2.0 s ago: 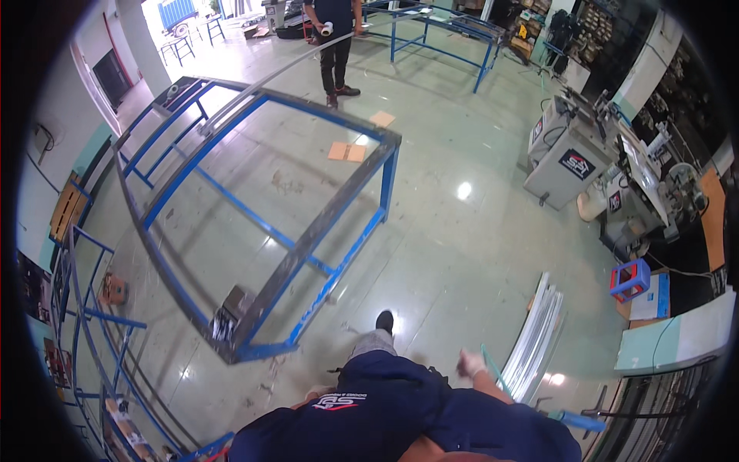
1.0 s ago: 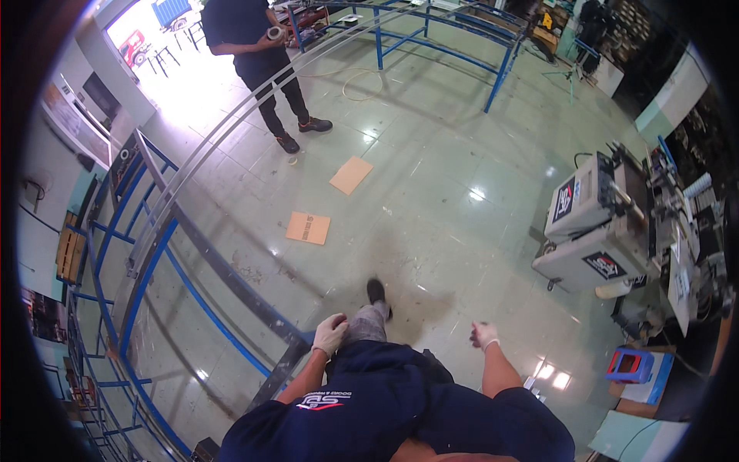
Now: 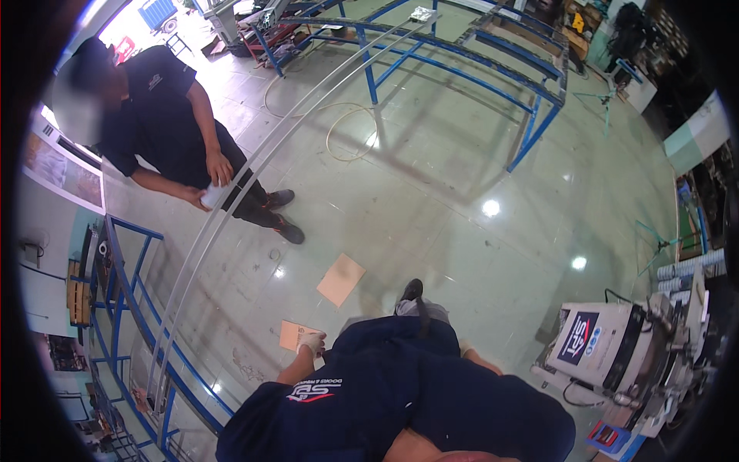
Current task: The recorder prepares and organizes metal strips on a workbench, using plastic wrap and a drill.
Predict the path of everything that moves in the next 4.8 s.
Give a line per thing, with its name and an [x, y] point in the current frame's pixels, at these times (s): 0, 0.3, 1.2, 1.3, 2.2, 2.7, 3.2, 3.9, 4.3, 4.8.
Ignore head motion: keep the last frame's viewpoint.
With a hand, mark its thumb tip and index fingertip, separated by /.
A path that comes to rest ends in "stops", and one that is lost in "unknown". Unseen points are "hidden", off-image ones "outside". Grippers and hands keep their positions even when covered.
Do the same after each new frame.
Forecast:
pair of long thin metal strips: [254, 165] [254, 165] [254, 165] [254, 165] [273, 182] [293, 179] [293, 177] [259, 206] [271, 220] [262, 222]
left hand: [328, 337]/[325, 341] [347, 283]/[350, 285] [322, 180]/[326, 187] [343, 191]/[336, 195] [341, 118]/[338, 127] [349, 113]/[345, 127] [403, 184]/[410, 187] [353, 251]/[356, 256] [402, 229]/[406, 229] [346, 239]/[349, 242]
right hand: [446, 348]/[448, 347] [462, 203]/[464, 210] [373, 83]/[375, 95] [366, 70]/[367, 83] [365, 63]/[366, 71] [369, 69]/[368, 75] [368, 63]/[368, 72] [294, 109]/[291, 105] [292, 148]/[294, 142] [280, 153]/[286, 147]

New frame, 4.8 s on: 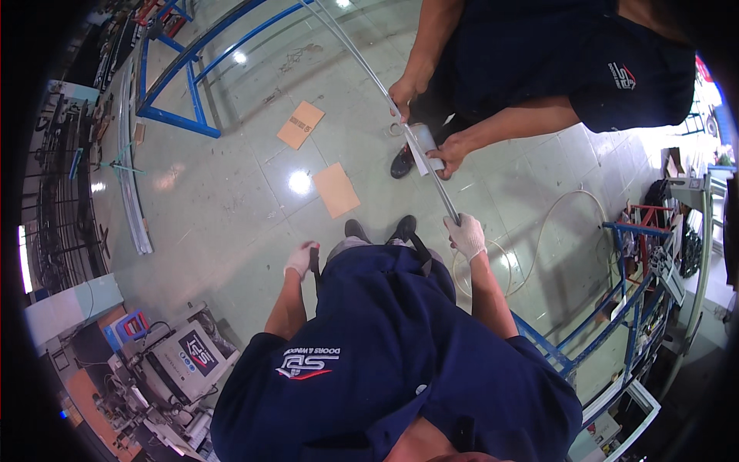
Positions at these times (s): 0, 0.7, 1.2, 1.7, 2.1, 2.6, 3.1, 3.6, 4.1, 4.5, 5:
pair of long thin metal strips: [413, 141] [411, 141] [402, 153] [407, 152] [415, 155] [407, 150] [420, 153] [419, 148] [411, 153] [405, 149] [410, 143]
left hand: [316, 244]/[318, 243] [307, 262]/[309, 263] [281, 213]/[285, 213] [307, 231]/[309, 233] [302, 229]/[304, 231] [314, 216]/[313, 219] [312, 213]/[312, 216] [315, 213]/[316, 216] [309, 223]/[310, 226] stops
right hand: [446, 220]/[453, 229] [438, 226]/[447, 240] [428, 229]/[435, 247] [433, 226]/[440, 243] [438, 223]/[444, 237] [436, 227]/[442, 235] [441, 222]/[447, 230] [444, 220]/[451, 230] [436, 225]/[444, 236] stops

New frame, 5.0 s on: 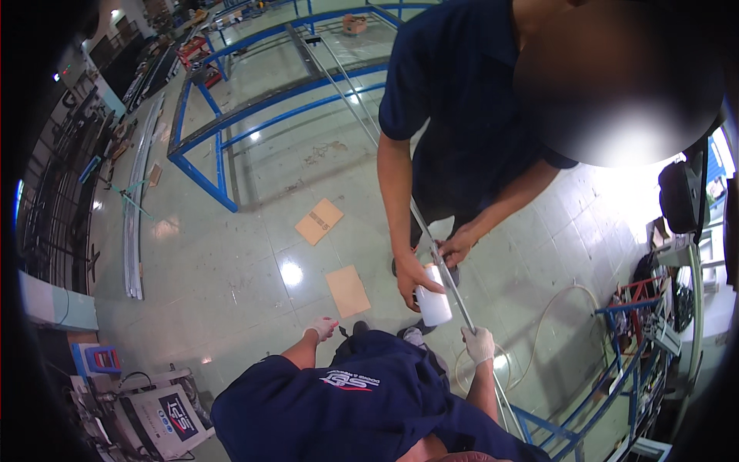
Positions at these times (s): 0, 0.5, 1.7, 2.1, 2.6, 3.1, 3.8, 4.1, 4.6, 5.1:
pair of long thin metal strips: [436, 256] [437, 269] [441, 276] [449, 265] [444, 263] [437, 266] [426, 273] [422, 266] [432, 278] [431, 270]
left hand: [339, 321]/[337, 324] [341, 320]/[340, 323] [400, 184]/[401, 192] [401, 179]/[403, 186] [355, 297]/[350, 304] [332, 323]/[331, 327] [325, 341]/[325, 344] [322, 335]/[321, 335] [336, 306]/[334, 310] [329, 323]/[329, 326]
right hand: [465, 329]/[467, 338] [460, 331]/[464, 339] [471, 347]/[475, 355] [481, 336]/[485, 346] [473, 333]/[476, 342] [468, 331]/[472, 344] [454, 344]/[457, 352] [453, 339]/[459, 345] stops

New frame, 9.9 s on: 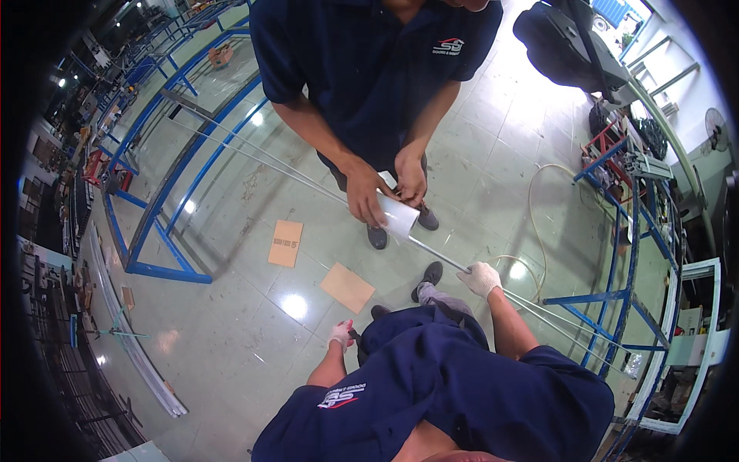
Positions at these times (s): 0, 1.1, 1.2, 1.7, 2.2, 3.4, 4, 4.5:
pair of long thin metal strips: [395, 229] [385, 219] [385, 221] [387, 214] [393, 225] [392, 215] [390, 226] [382, 227]
left hand: [351, 319]/[349, 320] [346, 326]/[346, 327] [343, 327]/[343, 329] [360, 343]/[359, 344] [362, 370]/[359, 371] [354, 392]/[359, 393] [354, 376]/[358, 374] [364, 377]/[365, 376]

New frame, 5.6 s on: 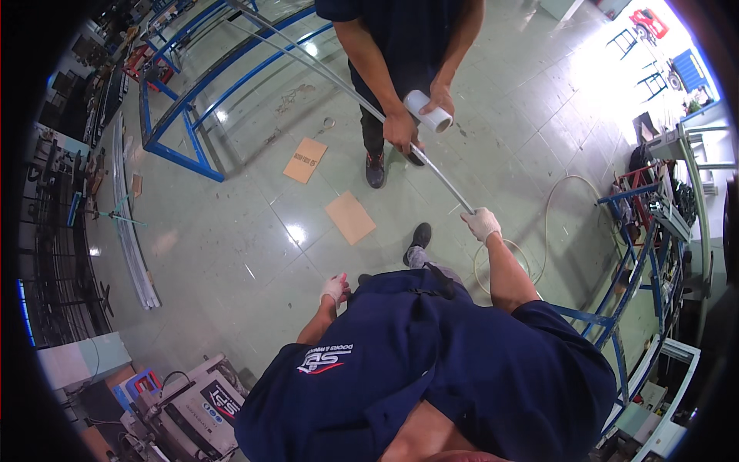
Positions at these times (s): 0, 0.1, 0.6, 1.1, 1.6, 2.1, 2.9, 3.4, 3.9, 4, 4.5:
pair of long thin metal strips: [413, 148] [416, 147] [398, 153] [387, 140] [400, 147] [403, 148] [386, 130] [377, 116] [376, 114] [366, 95] [334, 82]
left hand: [345, 271]/[344, 275] [345, 271]/[345, 275] [341, 267]/[342, 269] [340, 276]/[343, 280] [333, 274]/[334, 277] [330, 281]/[331, 281] [338, 305]/[337, 304] [272, 279]/[274, 284] [294, 288]/[295, 290] [298, 284]/[301, 288] [230, 227]/[233, 232]
right hand: [463, 214]/[472, 227] [465, 217]/[474, 228] [454, 224]/[464, 233] [454, 224]/[464, 234] [438, 206]/[451, 212] [414, 166]/[422, 170] [417, 168]/[423, 176] [418, 166]/[427, 170] [419, 168]/[429, 177] [419, 170]/[431, 181] [347, 112]/[365, 114]

